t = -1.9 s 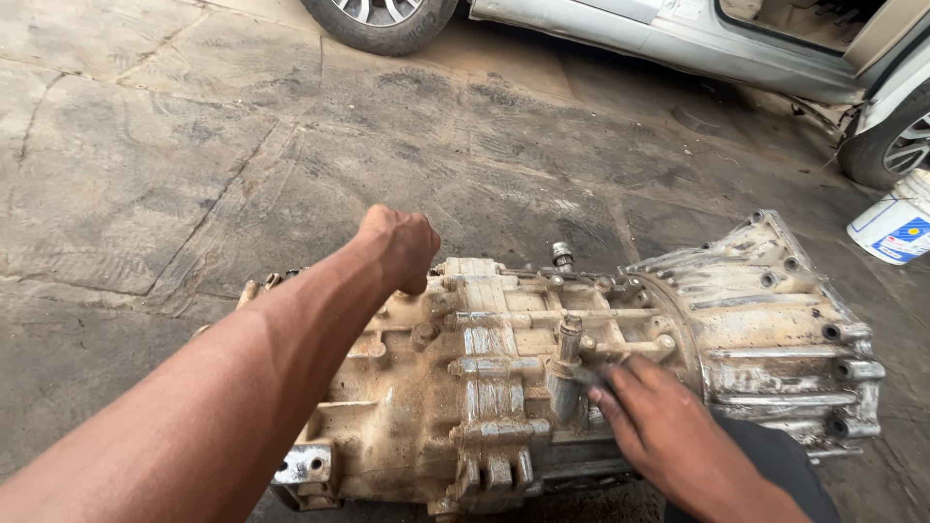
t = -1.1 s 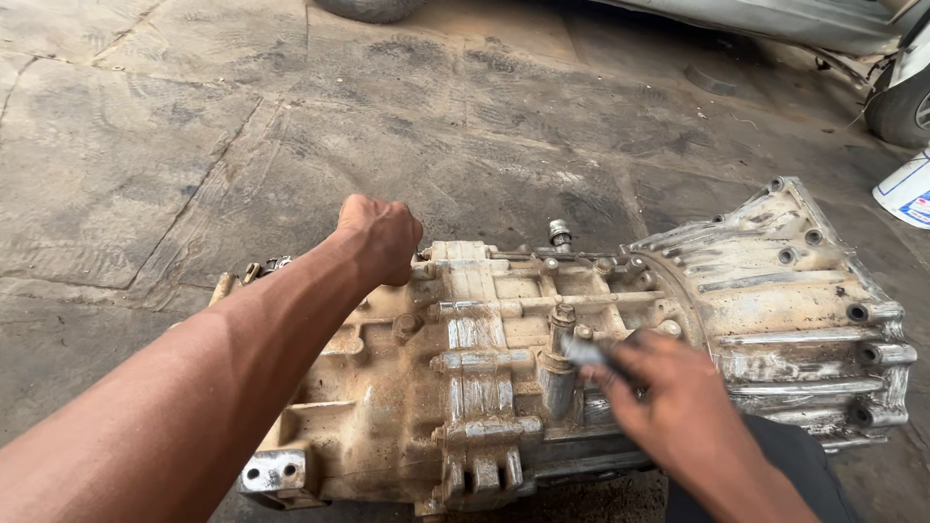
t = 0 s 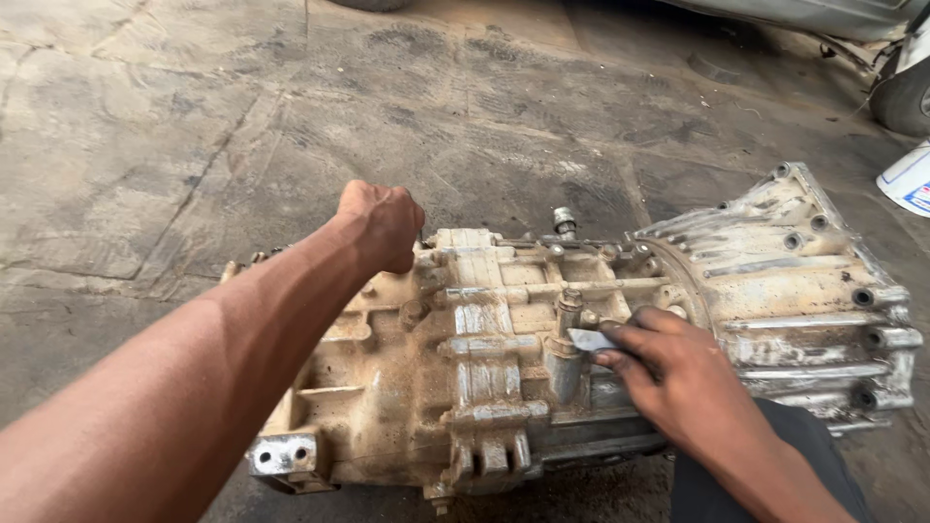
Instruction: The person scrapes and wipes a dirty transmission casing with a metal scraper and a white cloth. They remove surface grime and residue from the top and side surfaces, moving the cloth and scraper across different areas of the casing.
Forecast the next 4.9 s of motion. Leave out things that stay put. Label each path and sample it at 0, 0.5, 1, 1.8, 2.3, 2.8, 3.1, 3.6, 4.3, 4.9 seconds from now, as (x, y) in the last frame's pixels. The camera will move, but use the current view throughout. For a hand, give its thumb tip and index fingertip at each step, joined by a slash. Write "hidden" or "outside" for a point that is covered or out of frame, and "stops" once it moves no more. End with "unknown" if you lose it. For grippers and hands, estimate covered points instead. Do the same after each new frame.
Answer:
flat metal scraper blade: (599, 343) (595, 349) (603, 326) (599, 319) (589, 351) (599, 343) (604, 348) (593, 343) (582, 340) (579, 330)
left hand: (406, 242)/(387, 241) (395, 244)/(399, 238) (397, 243)/(398, 236) (401, 249)/(403, 235) (398, 236)/(397, 237) (465, 236)/(440, 242) (557, 341)/(542, 300) (560, 367)/(556, 357) (560, 362)/(547, 356) (548, 328)/(540, 341)
right hand: (616, 374)/(604, 348) (619, 358)/(605, 327) (621, 353)/(601, 327) (620, 353)/(596, 329) (615, 363)/(595, 331) (615, 356)/(593, 323) (613, 351)/(608, 347) (591, 336)/(598, 331) (621, 330)/(601, 326) (627, 322)/(598, 311)

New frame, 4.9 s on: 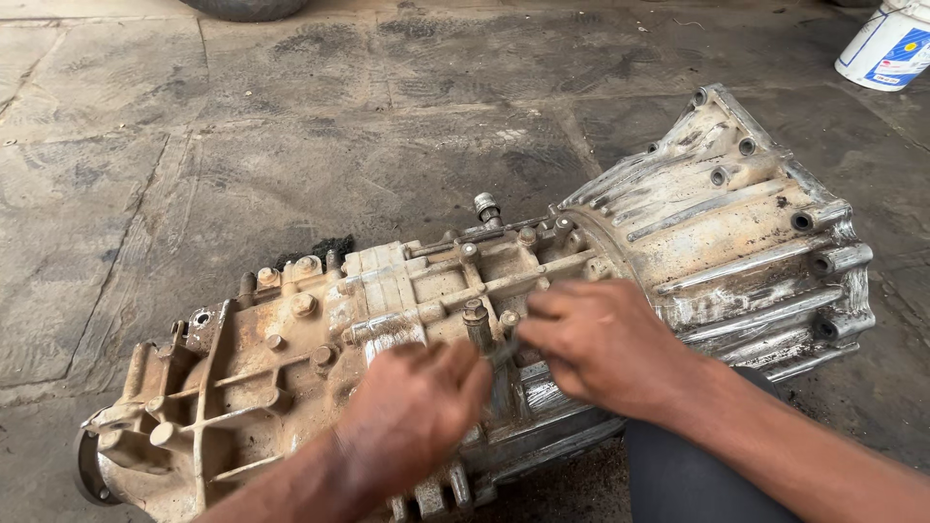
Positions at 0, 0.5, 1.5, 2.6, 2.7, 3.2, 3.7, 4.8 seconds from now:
flat metal scraper blade: (503, 350) (493, 342) (493, 368) (496, 368) (493, 367) (495, 369) (496, 356) (512, 343)
left hand: (467, 356)/(460, 372) (452, 350)/(447, 377) (439, 366)/(442, 371) (446, 370)/(446, 373) (452, 362)/(449, 367) (442, 372)/(446, 371) (450, 347)/(446, 359) (457, 342)/(458, 344)
right hand: (555, 329)/(522, 322) (549, 335)/(524, 336) (540, 404)/(523, 376) (543, 403)/(532, 379) (544, 398)/(534, 373) (545, 405)/(537, 380) (544, 395)/(531, 369) (558, 389)/(553, 365)

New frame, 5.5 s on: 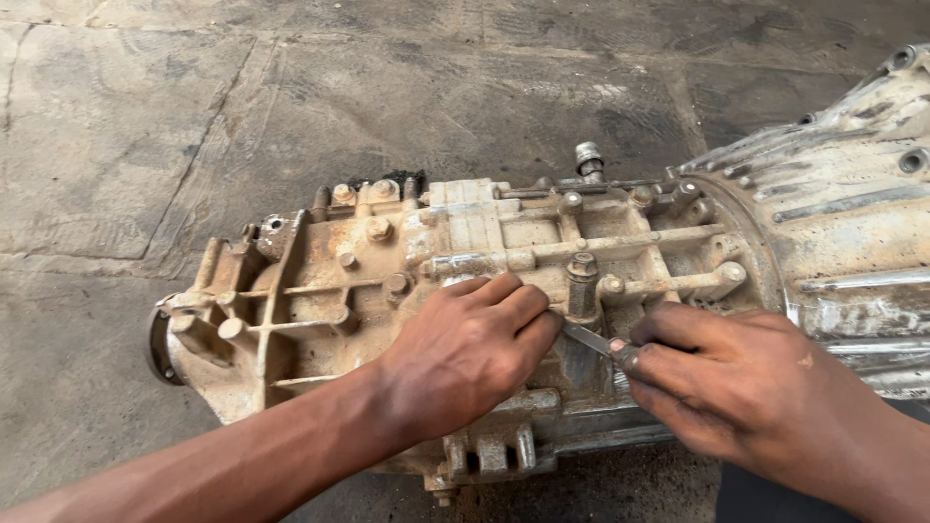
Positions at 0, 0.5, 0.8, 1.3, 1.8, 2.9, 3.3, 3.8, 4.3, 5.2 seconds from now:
flat metal scraper blade: (590, 340) (583, 341) (589, 344) (604, 307) (636, 371) (577, 356) (570, 367) (567, 363) (551, 382) (598, 356)
left hand: (534, 333)/(539, 325) (528, 339)/(539, 329) (536, 322)/(538, 323) (547, 313)/(535, 302) (571, 224)/(538, 206) (522, 261)/(486, 249) (511, 247)/(478, 243) (506, 254)/(472, 248) stops
right hand: (647, 407)/(641, 372) (640, 413)/(631, 375) (641, 397)/(633, 364) (655, 349)/(660, 322) (651, 362)/(658, 350) (593, 346)/(628, 313) (584, 342)/(629, 305) (580, 352)/(619, 314) (578, 370)/(615, 319) (608, 349)/(609, 321)

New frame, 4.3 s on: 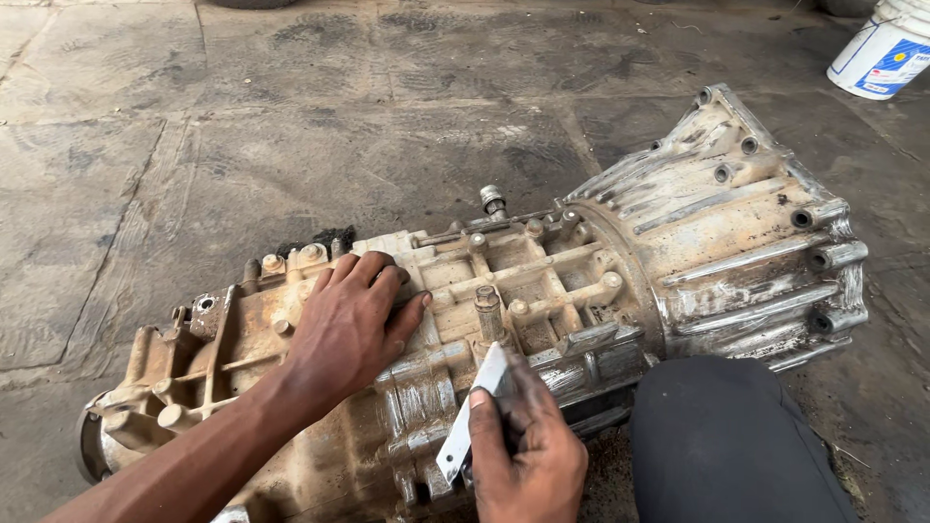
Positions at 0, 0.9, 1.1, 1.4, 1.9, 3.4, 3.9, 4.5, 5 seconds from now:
flat metal scraper blade: (472, 411) (513, 381) (524, 374) (498, 385) (479, 381) (520, 370) (522, 365) (507, 369) (510, 361)
right hand: (492, 396)/(521, 346) (519, 373)/(520, 347) (527, 375)/(531, 343) (508, 387)/(518, 346) (495, 380)/(501, 340) (526, 367)/(523, 350) (528, 369)/(520, 348) (513, 382)/(514, 350) (515, 370)/(511, 343)

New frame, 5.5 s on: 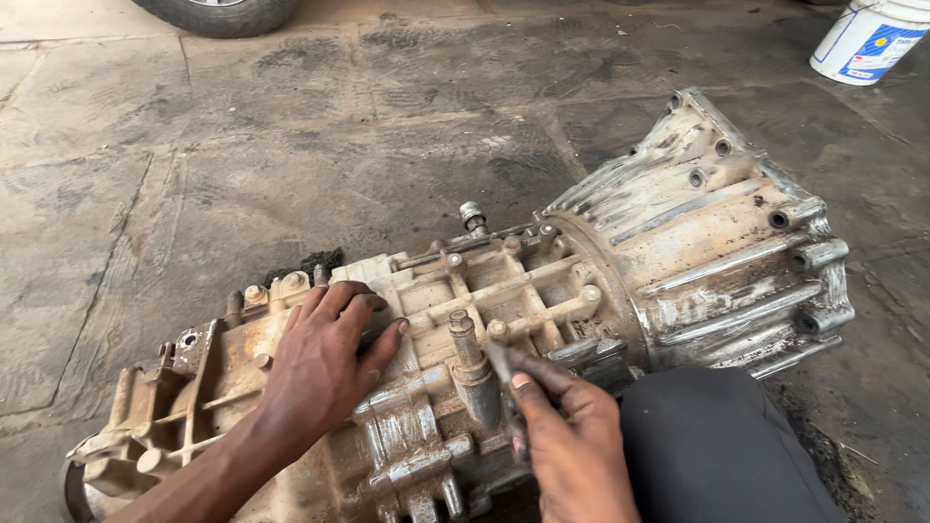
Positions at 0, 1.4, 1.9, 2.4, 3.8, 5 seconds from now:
flat metal scraper blade: (504, 378) (476, 418) (435, 420) (603, 287) (554, 286) (551, 278)
left hand: (396, 331)/(372, 314) (398, 331)/(373, 312) (404, 331)/(381, 319) (405, 306)/(372, 338) (412, 319)/(387, 325) (408, 313)/(384, 336)
right hand: (511, 381)/(506, 361) (487, 410)/(499, 390) (457, 420)/(469, 392) (604, 277)/(606, 273) (559, 295)/(552, 273) (560, 303)/(565, 271)

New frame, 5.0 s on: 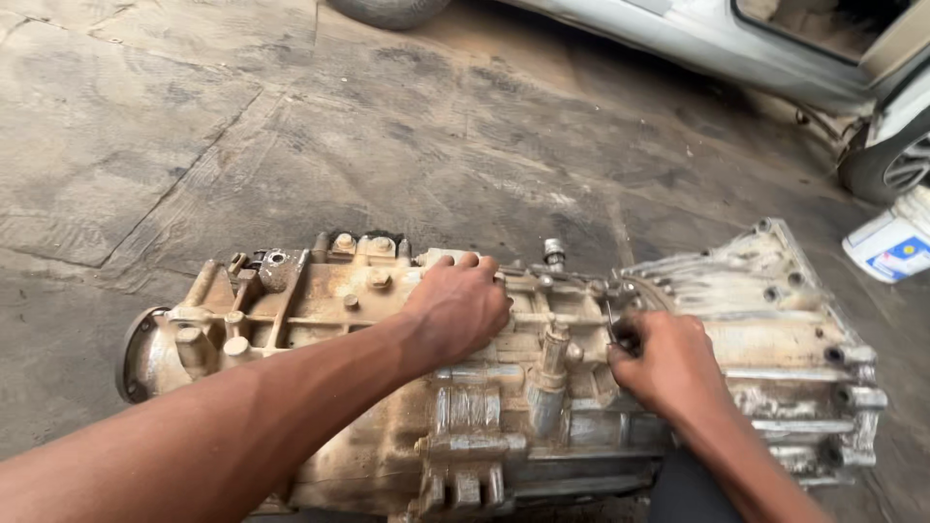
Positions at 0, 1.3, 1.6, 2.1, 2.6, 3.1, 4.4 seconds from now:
flat metal scraper blade: (612, 327) (567, 322) (598, 312) (578, 314) (589, 294) (602, 328) (587, 336)
left hand: (493, 310)/(460, 321) (502, 314)/(467, 320) (507, 315)/(470, 323) (505, 307)/(475, 306) (583, 265)/(565, 273) (531, 238)/(512, 262) (501, 302)/(481, 286)
right hand: (616, 350)/(624, 325) (595, 340)/(585, 328) (598, 341)/(582, 328) (599, 337)/(589, 318) (594, 306)/(589, 305) (599, 333)/(601, 330) (596, 352)/(599, 331)

